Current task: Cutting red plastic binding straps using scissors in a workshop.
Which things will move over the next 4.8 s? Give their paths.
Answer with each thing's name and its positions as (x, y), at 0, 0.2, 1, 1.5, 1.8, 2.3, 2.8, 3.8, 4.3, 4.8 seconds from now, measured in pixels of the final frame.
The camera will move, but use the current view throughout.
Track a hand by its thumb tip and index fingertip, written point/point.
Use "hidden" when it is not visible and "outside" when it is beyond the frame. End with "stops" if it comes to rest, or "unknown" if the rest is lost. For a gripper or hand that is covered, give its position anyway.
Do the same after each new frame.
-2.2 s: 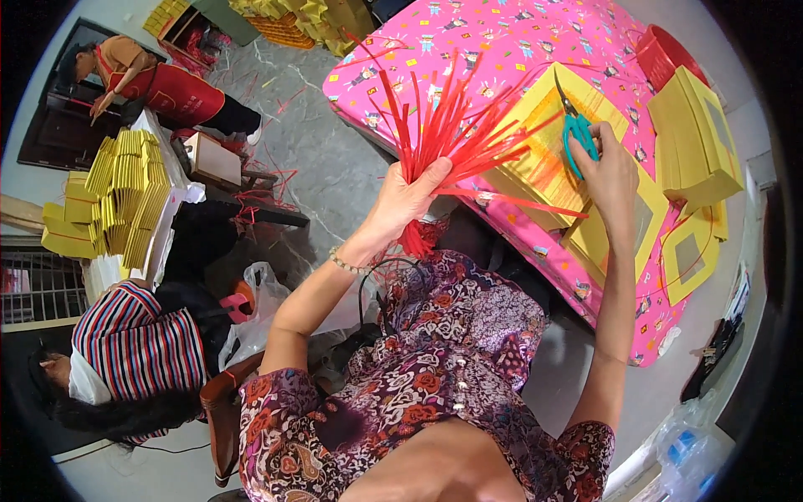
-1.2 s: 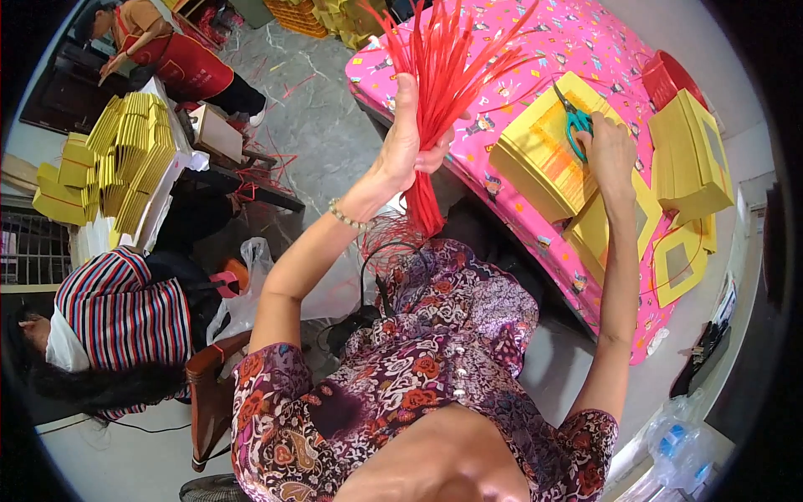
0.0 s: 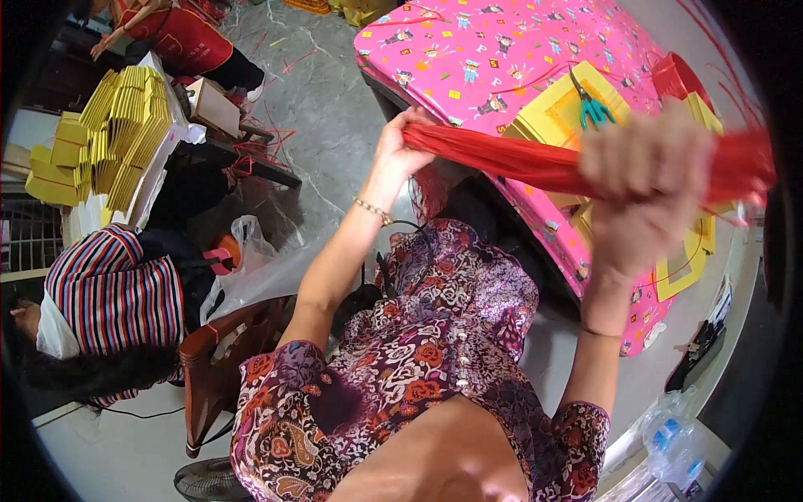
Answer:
bundle of red plastic straps: (546, 166) (543, 159) (412, 196) (417, 95) (455, 107) (441, 100) (449, 91) (462, 124) (465, 130) (463, 138)
teal-handled scissors: (588, 104) (588, 104) (588, 104) (588, 104) (588, 104) (588, 104) (588, 104) (601, 107) (614, 109) (611, 105)
left hand: (422, 103)/(430, 107) (366, 119)/(365, 122) (299, 47)/(314, 49) (439, 134)/(438, 126) (452, 164)/(449, 153) (478, 103)/(485, 87) (480, 57)/(489, 73) (483, 138)/(482, 155) (484, 150)/(484, 168) (483, 159)/(480, 175)

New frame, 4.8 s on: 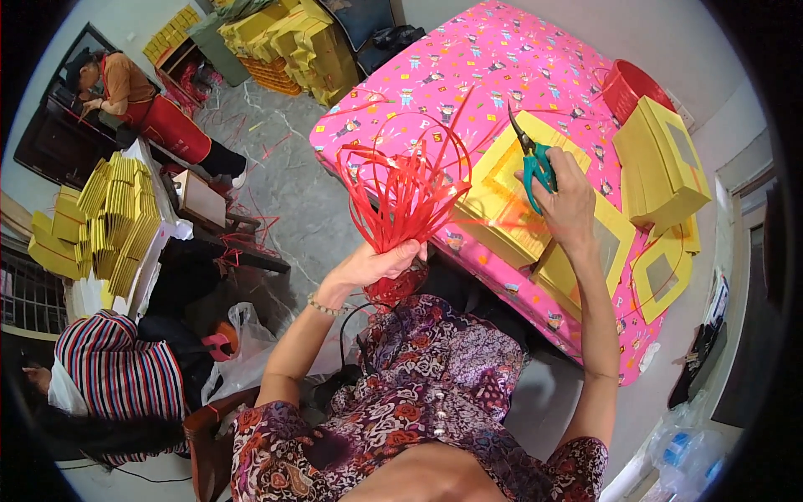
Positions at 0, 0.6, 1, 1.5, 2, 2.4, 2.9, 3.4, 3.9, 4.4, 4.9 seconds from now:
teal-handled scissors: (531, 153) (502, 201) (500, 207) (501, 188) (500, 199) (509, 183) (494, 209) (516, 189) (491, 240) (493, 233) (485, 249)
left hand: (416, 244)/(420, 257) (419, 238)/(422, 237) (418, 240)/(420, 238) (423, 247)/(426, 236) (421, 244)/(425, 237) (421, 249)/(424, 245) (419, 251)/(424, 250) (420, 249)/(423, 255) (413, 236)/(421, 253) (417, 250)/(422, 263) (400, 247)/(420, 270)
right hand: (523, 178)/(546, 165) (505, 227)/(516, 205) (527, 216)/(491, 234) (528, 196)/(493, 219) (531, 210)/(493, 229) (535, 188)/(505, 228) (522, 200)/(494, 255) (545, 189)/(510, 231) (525, 239)/(489, 284) (517, 238)/(493, 276) (516, 247)/(487, 292)

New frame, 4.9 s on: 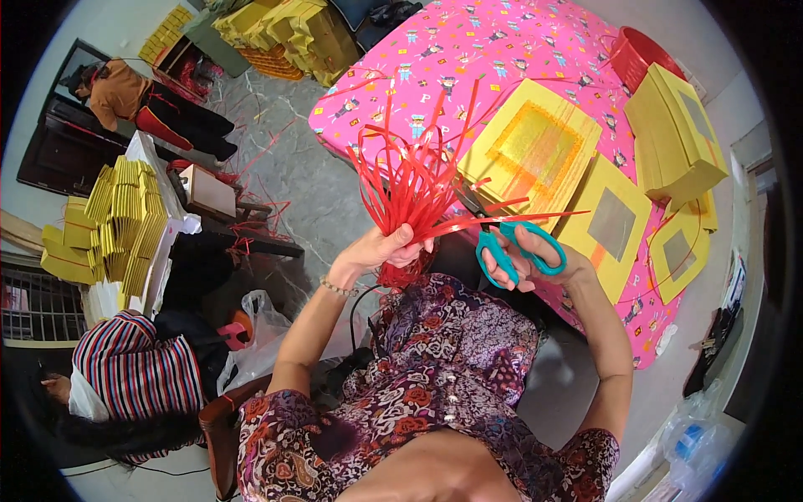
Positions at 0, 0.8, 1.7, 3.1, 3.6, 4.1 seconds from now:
bundle of red plastic straps: (406, 216) (411, 218) (419, 226) stops
teal-handled scissors: (492, 226) (499, 218) (500, 204) (489, 227) (494, 220) (502, 201)
left hand: (404, 227)/(427, 249) (411, 229)/(430, 256) (420, 243)/(433, 264) (428, 242)/(430, 254) (436, 250)/(435, 255) (428, 247)/(430, 260)
right hand: (524, 223)/(496, 271) (523, 228)/(501, 261) (526, 206)/(494, 243) (510, 218)/(481, 270) (511, 204)/(481, 254) (527, 198)/(499, 241)

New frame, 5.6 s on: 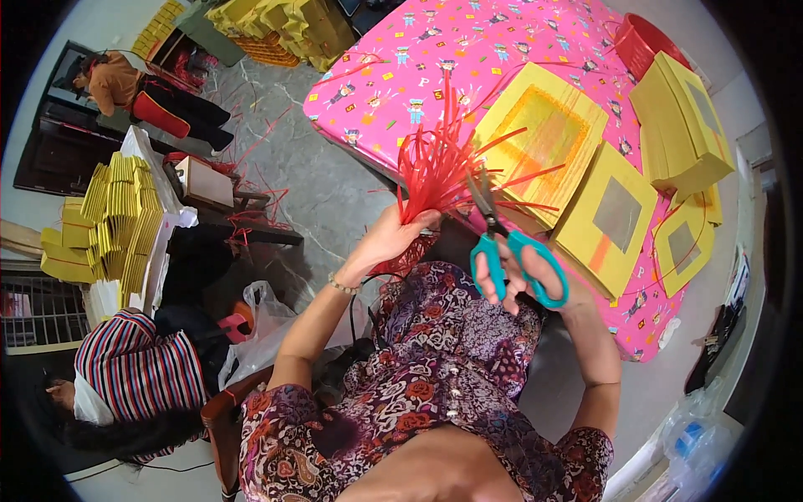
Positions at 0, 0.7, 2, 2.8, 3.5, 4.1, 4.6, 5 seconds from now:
bundle of red plastic straps: (424, 198) (434, 202) (445, 206) (440, 203) (447, 217) (453, 223) (449, 219) (448, 226)
teal-handled scissors: (497, 231) (500, 193) (511, 203) (485, 254) (490, 232) (493, 224) (496, 236) (482, 248)
left hand: (434, 213)/(435, 218) (443, 220)/(442, 214) (431, 221)/(430, 199) (456, 224)/(461, 217) (457, 243)/(464, 228) (456, 247)/(463, 230) (454, 244)/(462, 228) (456, 254)/(463, 236)
right hand: (531, 247)/(482, 275) (517, 198)/(490, 233) (507, 217)/(494, 242) (503, 274)/(477, 287) (511, 237)/(485, 270) (506, 222)/(484, 254) (520, 235)/(491, 274) (500, 254)/(484, 290)

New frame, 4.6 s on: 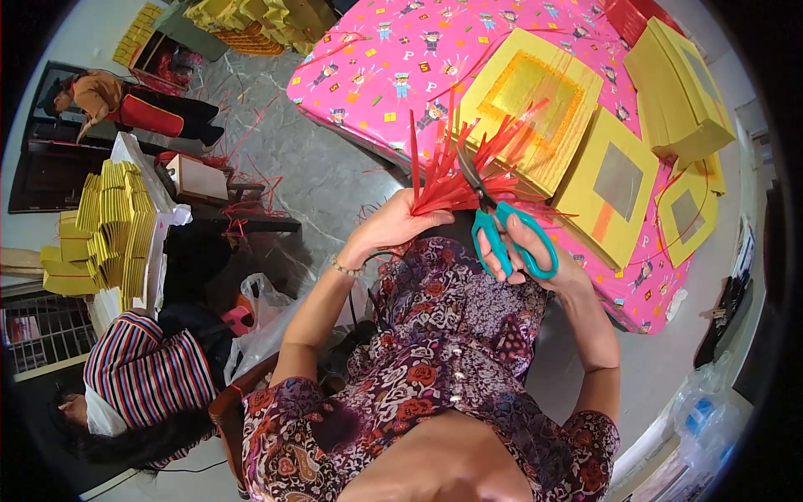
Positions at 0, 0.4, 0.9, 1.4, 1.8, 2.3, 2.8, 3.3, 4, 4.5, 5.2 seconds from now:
bundle of red plastic straps: (442, 193) (442, 201) (444, 203) (444, 197) (445, 201) (443, 200) (444, 204) (439, 200) (449, 205) (449, 207) (453, 215)
teal-handled scissors: (491, 208) (477, 222) (490, 211) (493, 250) (486, 234) (484, 248) (482, 242) (558, 274) (496, 240) (496, 237) (497, 226)
left hand: (449, 219)/(456, 202) (452, 230)/(458, 211) (451, 233)/(457, 215) (451, 222)/(458, 203) (452, 232)/(458, 212) (451, 227)/(459, 211) (453, 233)/(455, 214) (436, 211)/(436, 195) (434, 215)/(434, 196) (437, 216)/(436, 198) (443, 223)/(441, 207)
right hand: (516, 206)/(489, 249) (496, 227)/(483, 266) (510, 215)/(491, 254) (513, 263)/(499, 289) (503, 249)/(492, 275) (497, 260)/(491, 286) (491, 252)/(485, 278) (557, 310)/(533, 308) (508, 253)/(499, 275) (507, 251)/(499, 275) (511, 238)/(496, 263)

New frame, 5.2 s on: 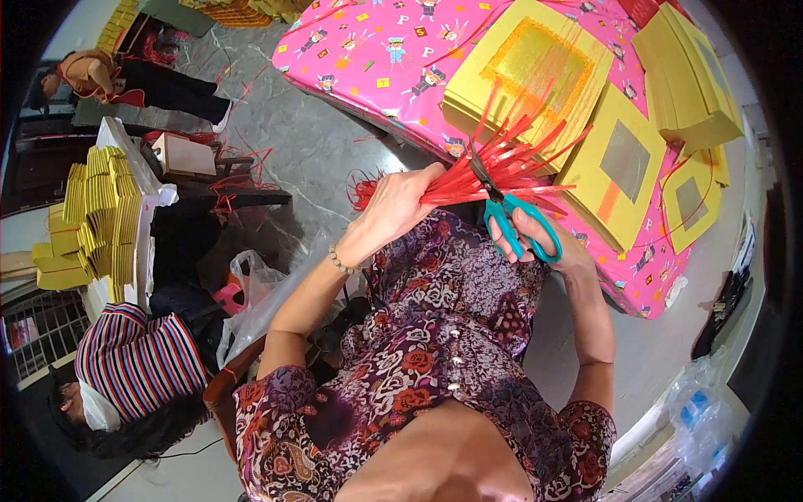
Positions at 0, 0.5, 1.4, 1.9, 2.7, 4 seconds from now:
bundle of red plastic straps: (452, 186) (455, 185) (409, 181) (395, 180) (352, 145) (374, 127)
teal-handled scissors: (499, 200) (503, 191) (562, 56) (555, 78) (573, 67) (514, 92)
left hand: (441, 194)/(438, 177) (453, 193)/(451, 180) (368, 161)/(434, 206) (383, 161)/(441, 200) (323, 124)/(394, 151) (267, 109)/(366, 62)
right hand: (516, 212)/(497, 239) (529, 198)/(501, 231) (560, 71)/(588, 68) (549, 100)/(567, 104) (577, 86)/(593, 85) (376, 129)/(369, 145)

